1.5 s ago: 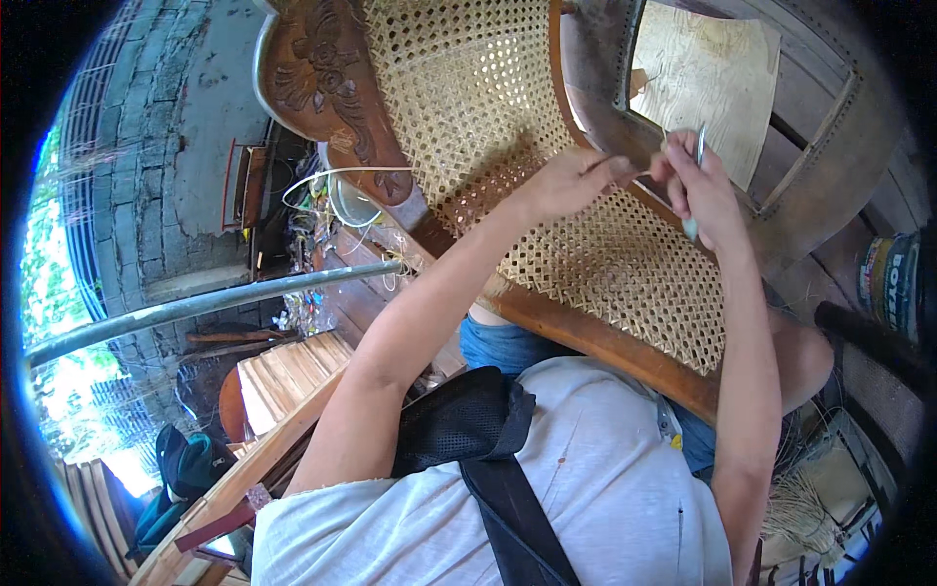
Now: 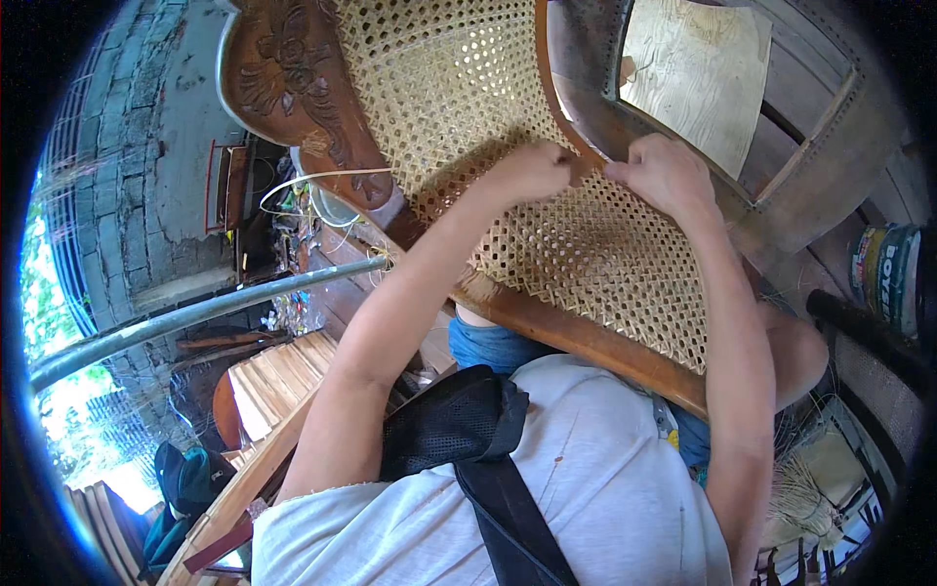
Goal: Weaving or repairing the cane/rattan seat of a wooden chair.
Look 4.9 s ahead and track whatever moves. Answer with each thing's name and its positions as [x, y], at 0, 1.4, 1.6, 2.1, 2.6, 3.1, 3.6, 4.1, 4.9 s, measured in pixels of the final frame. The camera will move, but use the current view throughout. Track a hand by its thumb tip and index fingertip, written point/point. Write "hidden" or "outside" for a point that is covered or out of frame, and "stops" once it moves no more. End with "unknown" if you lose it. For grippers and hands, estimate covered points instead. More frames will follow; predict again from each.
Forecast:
small metal weaving tool: hidden [617, 199] [578, 162] [676, 161] [587, 200] hidden hidden hidden hidden
short cane strand: [591, 170] [560, 174] [551, 167] [622, 139] [574, 175] [575, 183] [574, 183] [569, 176] [570, 176]
left hand: [580, 175]/[569, 179] [537, 188]/[542, 170] [538, 193]/[542, 178] [604, 151]/[607, 154] [559, 174]/[546, 166] [551, 166]/[546, 163] [560, 182]/[547, 170] [557, 177]/[547, 160] [555, 179]/[551, 153]
right hand: [619, 175]/[640, 170] [589, 183]/[599, 188] [562, 172]/[563, 173] [649, 129]/[645, 137] [607, 197]/[605, 187] [599, 191]/[595, 180] [604, 193]/[599, 186] [595, 191]/[598, 190] [596, 186]/[594, 183]

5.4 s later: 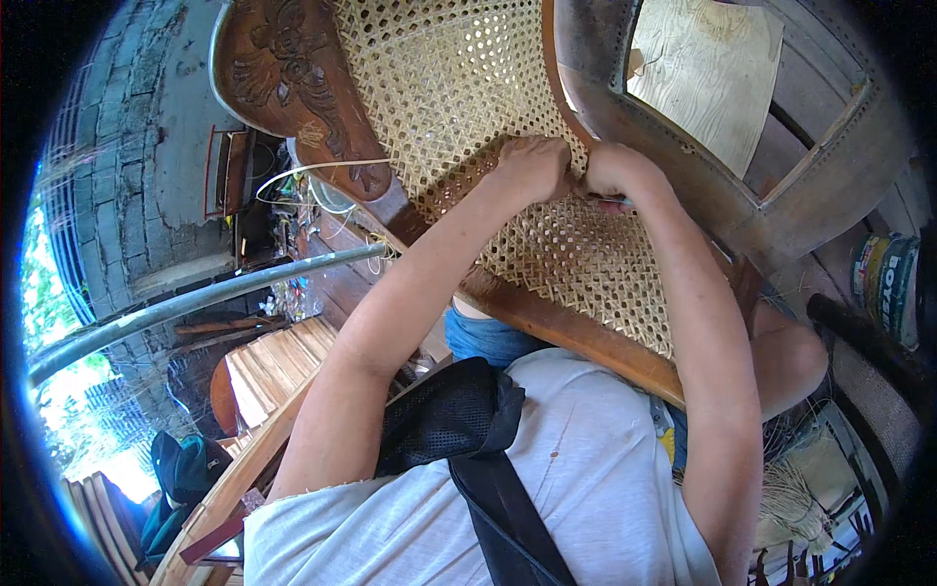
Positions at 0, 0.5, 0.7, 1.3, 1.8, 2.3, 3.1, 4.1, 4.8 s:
small metal weaving tool: [609, 198] [604, 197] [602, 197] [625, 205] [646, 193] [634, 167] hidden hidden hidden
short cane strand: [577, 179] [601, 159] [587, 167] [585, 177] [583, 173] [603, 168] [597, 175] [649, 162] [603, 177]
left hand: [561, 178]/[555, 164] [604, 165]/[588, 167] [584, 176]/[568, 168] [570, 185]/[567, 169] [566, 187]/[567, 172] [588, 184]/[589, 170] [590, 177]/[577, 157] [641, 165]/[626, 160] [590, 175]/[582, 159]
right hand: [593, 190]/[599, 187] [627, 172]/[645, 168] [617, 193]/[623, 188] [605, 186]/[606, 186] [621, 175]/[624, 178] [641, 174]/[637, 164] [624, 188]/[620, 180] [671, 170]/[687, 174] [631, 179]/[627, 173]

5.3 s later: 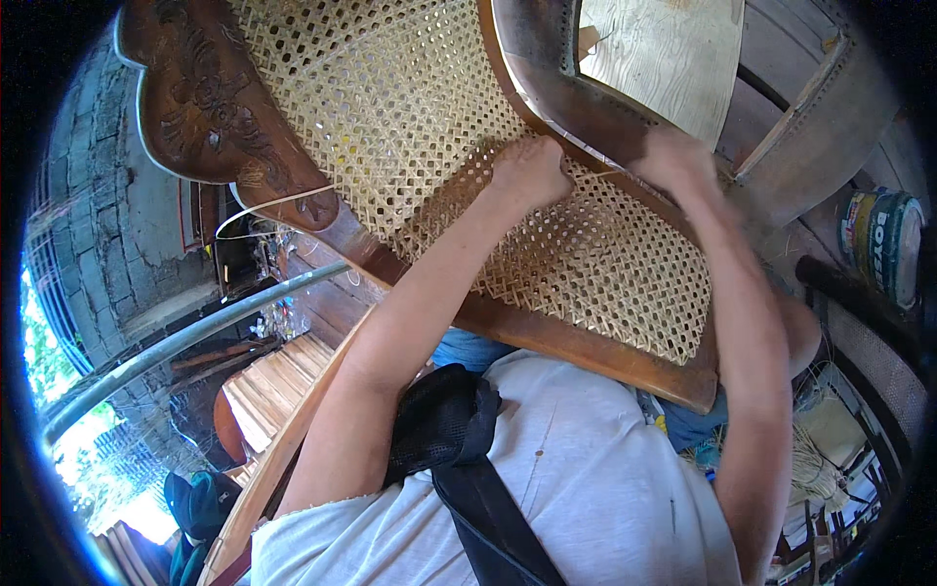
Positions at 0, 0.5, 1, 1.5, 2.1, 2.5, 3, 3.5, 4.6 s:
small metal weaving tool: hidden [648, 157] [631, 173] [615, 189] [618, 158] [641, 153] [632, 180] [604, 169] [642, 183]
short cane strand: [597, 170] [610, 147] [584, 165] [587, 174] [590, 169] [606, 175] [602, 168] [595, 168] [601, 178]
left hand: [568, 184]/[550, 169] [594, 163]/[588, 164] [575, 170]/[566, 159] [577, 178]/[568, 160] [573, 172]/[566, 165] [582, 178]/[571, 172] [594, 156]/[585, 166] [591, 161]/[585, 170] [587, 174]/[590, 164]
right hand: [635, 171]/[650, 160] [648, 164]/[653, 157] [613, 173]/[610, 163] [610, 173]/[613, 173] [612, 175]/[622, 168] [629, 170]/[637, 169] [638, 190]/[637, 188] [619, 180]/[618, 169] [609, 189]/[616, 186]

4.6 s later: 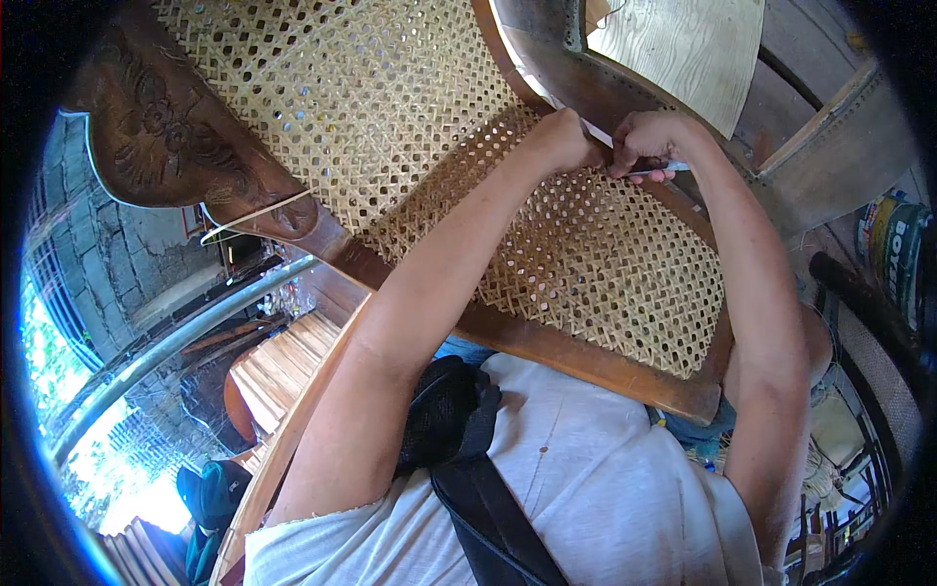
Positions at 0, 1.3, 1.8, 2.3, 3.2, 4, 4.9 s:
small metal weaving tool: [651, 168] hidden hidden hidden [636, 162] [789, 291] [471, 290]
short cane strand: [606, 161] [607, 157] [610, 161] [625, 160] [571, 130] [662, 216] hidden
left hand: [592, 156]/[594, 145] [596, 156]/[583, 142] [592, 151]/[593, 134] [595, 164]/[591, 150] [560, 128]/[554, 123] [718, 212]/[738, 241] [504, 200]/[512, 235]
right hand: [615, 175]/[622, 171] [634, 165]/[628, 153] [635, 164]/[634, 162] [655, 152]/[667, 148] [591, 123]/[590, 142] [789, 265]/[756, 240] [639, 443]/[651, 412]

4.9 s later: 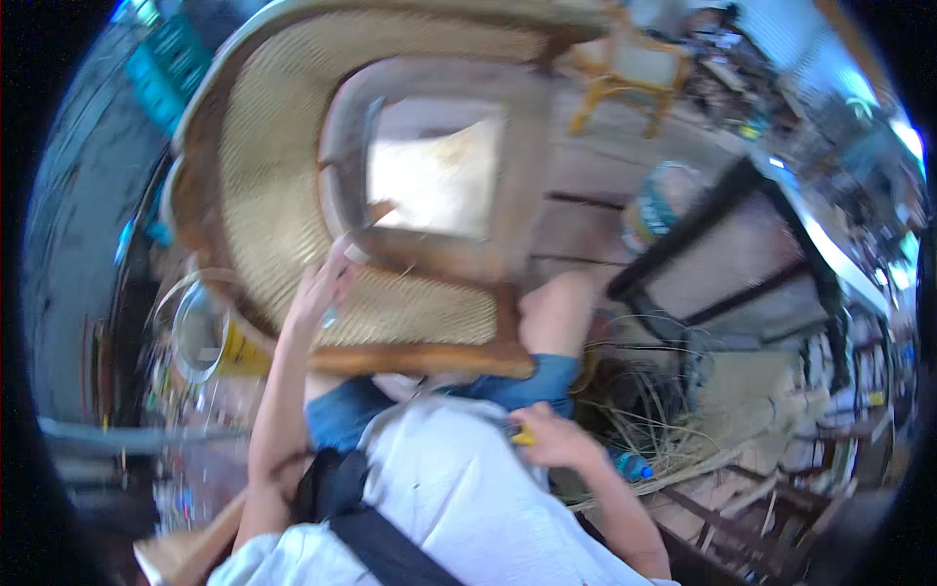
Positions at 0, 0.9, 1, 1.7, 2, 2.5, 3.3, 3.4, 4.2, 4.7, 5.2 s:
small metal weaving tool: [331, 311] [395, 281] [401, 278] [395, 280] [388, 278] [387, 271] [373, 272] [364, 272] [244, 271] [238, 270] hidden
yellow-handled snips: [520, 434] [435, 290] [439, 285] [418, 283] [430, 283] [514, 260] [489, 282] [479, 283] [282, 338] [251, 322] [264, 327]
long curved cane strand: [187, 278] [187, 278] [187, 278] [187, 278] [187, 278] [187, 278] [187, 278] [187, 278] [160, 292] [163, 292] [160, 302]
left hand: [340, 243]/[347, 274] [395, 293]/[395, 296] [400, 291]/[401, 293] [397, 291]/[394, 285] [396, 286]/[390, 286] [398, 287]/[391, 290] [376, 281]/[369, 286] [347, 277]/[343, 282] [239, 281]/[231, 281] [236, 278]/[230, 278] [233, 276]/[227, 278]
right hand: [527, 448]/[515, 415] [432, 301]/[435, 297] [433, 298]/[435, 299] [411, 292]/[412, 292] [419, 292]/[413, 289] [505, 265]/[495, 256] [479, 269]/[473, 273] [468, 268]/[462, 273] [272, 328]/[274, 335] [238, 306]/[240, 311] [257, 325]/[261, 328]

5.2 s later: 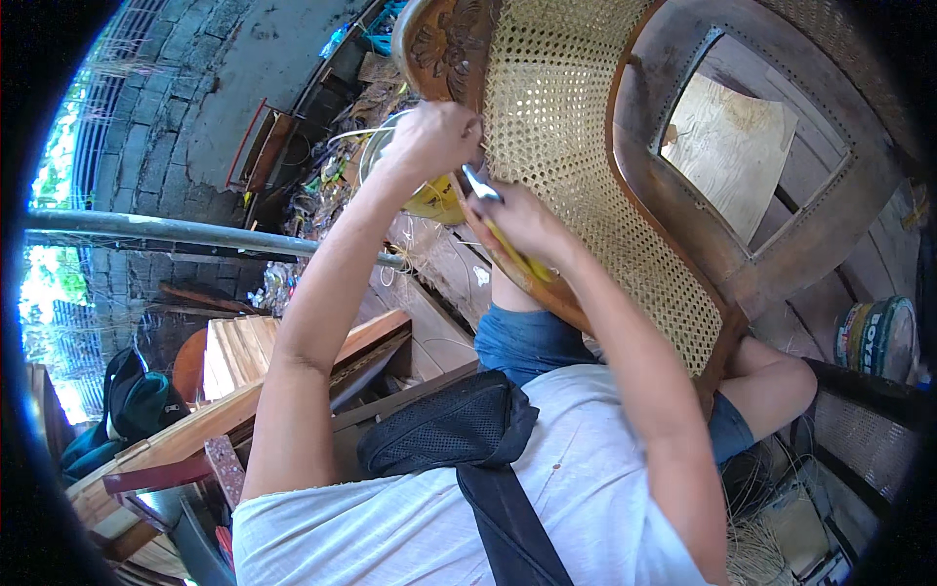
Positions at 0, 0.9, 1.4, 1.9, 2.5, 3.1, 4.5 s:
wooden chair with woven cane back: [632, 154] [685, 113] [644, 103] [645, 108] [646, 111] [648, 118] [659, 100]
small metal weaving tool: hidden hidden [461, 204] [458, 208] [458, 207] [459, 210] [482, 189]
yellow-handled snips: [501, 223] [679, 462] stops
left hand: [475, 134]/[465, 131] [468, 177]/[457, 183] [506, 210]/[488, 215] [495, 203]/[486, 217] [493, 203]/[487, 218] [494, 205]/[489, 219] [528, 183]/[533, 173]
right hand: [484, 206]/[487, 209] [675, 351]/[674, 340] [498, 150]/[501, 137] [502, 145]/[502, 135] [503, 145]/[506, 143] [503, 144]/[519, 147] [514, 277]/[510, 276]

